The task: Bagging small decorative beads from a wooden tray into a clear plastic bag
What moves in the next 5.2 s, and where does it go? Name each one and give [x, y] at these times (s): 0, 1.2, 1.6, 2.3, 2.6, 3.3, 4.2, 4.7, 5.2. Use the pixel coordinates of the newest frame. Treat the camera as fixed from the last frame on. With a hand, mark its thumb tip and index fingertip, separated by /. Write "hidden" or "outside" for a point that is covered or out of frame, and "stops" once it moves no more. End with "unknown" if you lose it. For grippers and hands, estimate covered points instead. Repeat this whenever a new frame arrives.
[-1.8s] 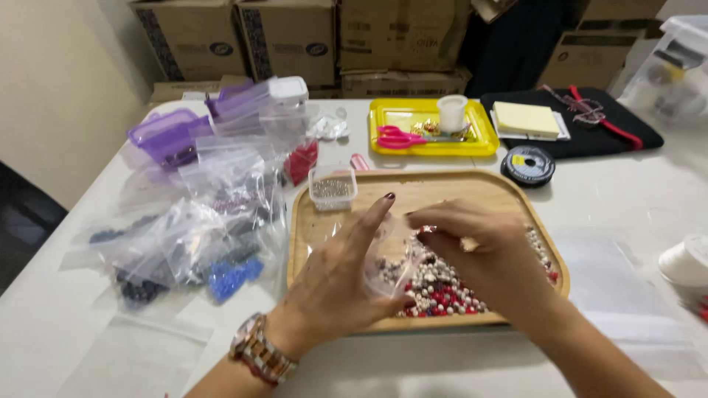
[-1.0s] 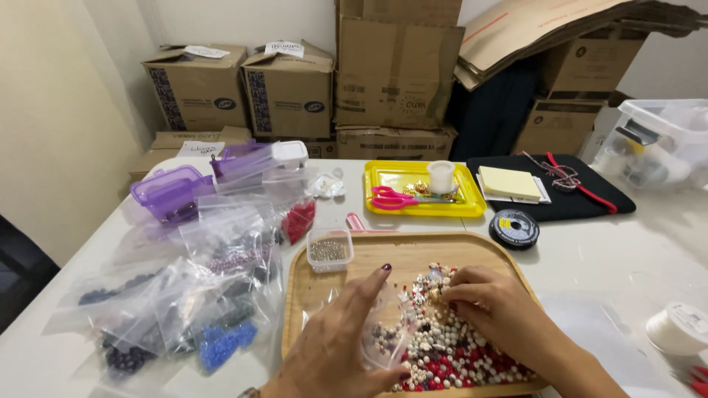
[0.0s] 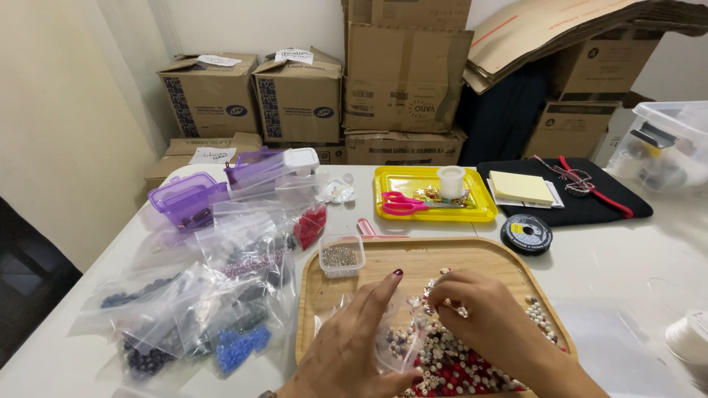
small clear plastic zip bag: [394, 337] [396, 335] [395, 335] [397, 332] [410, 341] [401, 343] [402, 339] [403, 332] [398, 339]
left hand: [419, 379]/[398, 271] [422, 382]/[400, 272] [421, 378]/[401, 270] [438, 380]/[416, 252] [441, 380]/[426, 265] [426, 371]/[406, 269] [423, 373]/[405, 264] [425, 370]/[402, 261] [420, 385]/[400, 273]
right hand: [436, 308]/[430, 309] [479, 335]/[446, 310] [472, 337]/[441, 311] [471, 334]/[438, 299] [422, 320]/[406, 268] [458, 340]/[451, 342] [428, 306]/[422, 300] [529, 301]/[526, 282] [549, 360]/[537, 367]

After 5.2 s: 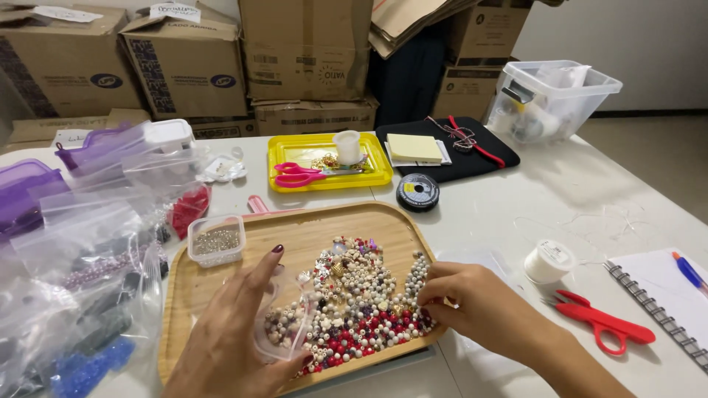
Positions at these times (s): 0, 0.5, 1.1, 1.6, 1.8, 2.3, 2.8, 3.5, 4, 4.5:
small clear plastic zip bag: [281, 317] [349, 258] [325, 282] [331, 287] [329, 288] [329, 286] [330, 286] [329, 289] stops
left hand: [310, 357]/[276, 248] [363, 293]/[362, 187] [344, 314]/[323, 218] [344, 322]/[331, 225] [352, 316]/[331, 225] [352, 317]/[330, 226] [346, 319]/[329, 225] [346, 319]/[329, 225] [345, 320]/[330, 228] [350, 324]/[331, 224]
right hand: [428, 306]/[418, 314] [430, 308]/[424, 313] [426, 238]/[415, 232] [421, 253]/[407, 243] [386, 255]/[375, 229] [441, 252]/[437, 250] [423, 256]/[416, 260] [421, 275]/[404, 279] [417, 273]/[410, 275] [385, 264]/[378, 263]

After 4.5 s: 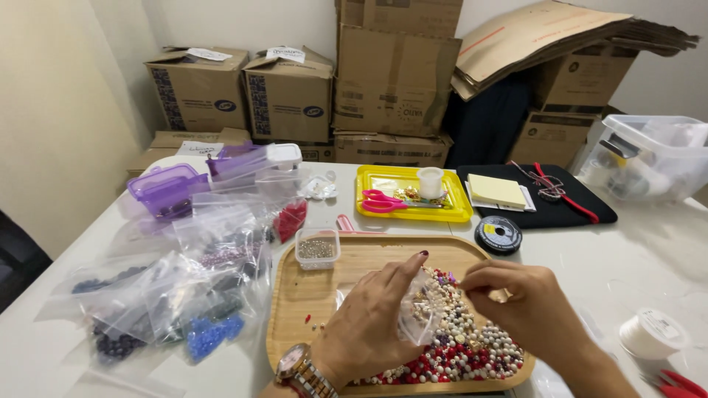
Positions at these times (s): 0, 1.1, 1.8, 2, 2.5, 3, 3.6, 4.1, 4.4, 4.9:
right hand: [465, 295]/[460, 293] [507, 301]/[489, 295] [508, 312]/[486, 320] [504, 312]/[491, 320] [459, 301]/[454, 296] [502, 326]/[486, 326] [494, 322]/[478, 324] [495, 314]/[482, 311] [436, 304]/[435, 297] [503, 333]/[487, 332]

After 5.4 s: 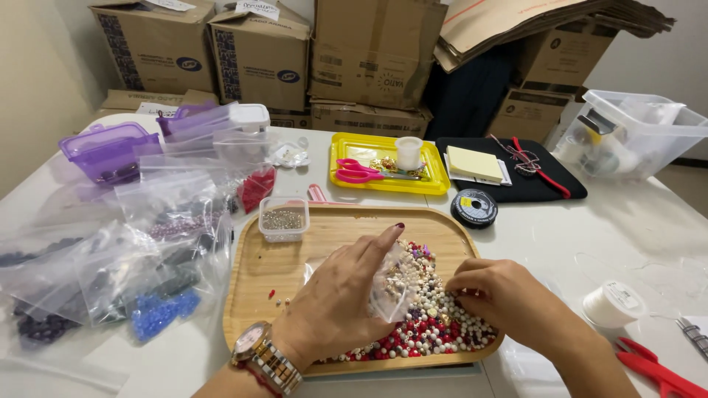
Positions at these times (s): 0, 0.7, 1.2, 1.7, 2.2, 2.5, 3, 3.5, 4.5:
right hand: [458, 298]/[444, 295] [404, 281]/[401, 278] [463, 302]/[441, 290] [463, 299]/[453, 303] [462, 262]/[460, 241] [501, 307]/[487, 297] [487, 306]/[471, 311] [481, 306]/[472, 313] [454, 303]/[450, 303]

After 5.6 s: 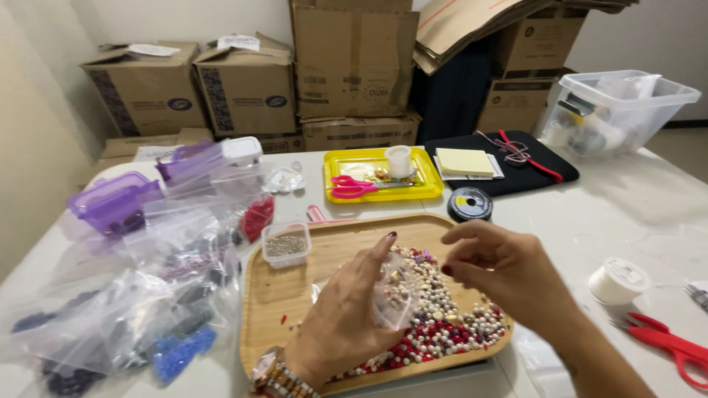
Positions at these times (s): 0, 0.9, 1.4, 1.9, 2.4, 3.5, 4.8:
right hand: [448, 273]/[445, 247] [479, 306]/[472, 308] [479, 303]/[475, 303] [397, 304]/[381, 297] [490, 276]/[473, 270] [488, 291]/[477, 283] [502, 299]/[487, 292]

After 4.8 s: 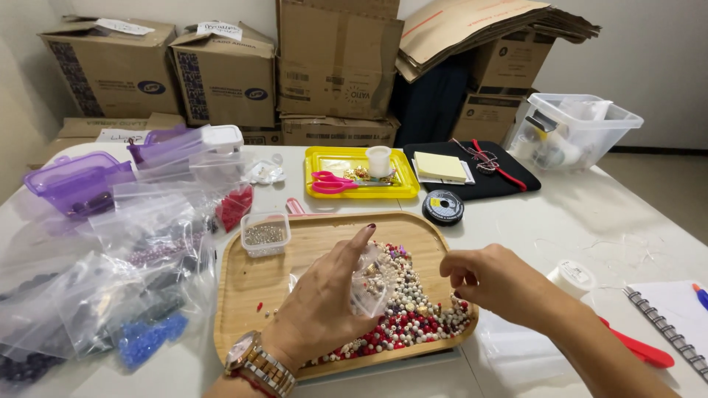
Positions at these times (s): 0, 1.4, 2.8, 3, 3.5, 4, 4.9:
small clear plastic zip bag: [368, 283] [390, 288] stops
left hand: [383, 315]/[371, 224] [405, 317]/[397, 227] [403, 318]/[394, 226] [400, 322]/[394, 229] [400, 322]/[395, 230] [406, 322]/[396, 230] [405, 319]/[401, 233]
right hand: [465, 291]/[452, 284] [440, 278]/[424, 254] [465, 304]/[459, 310] [462, 307]/[451, 315] [441, 281]/[440, 282] [453, 312]/[449, 320] [447, 308]/[433, 307]

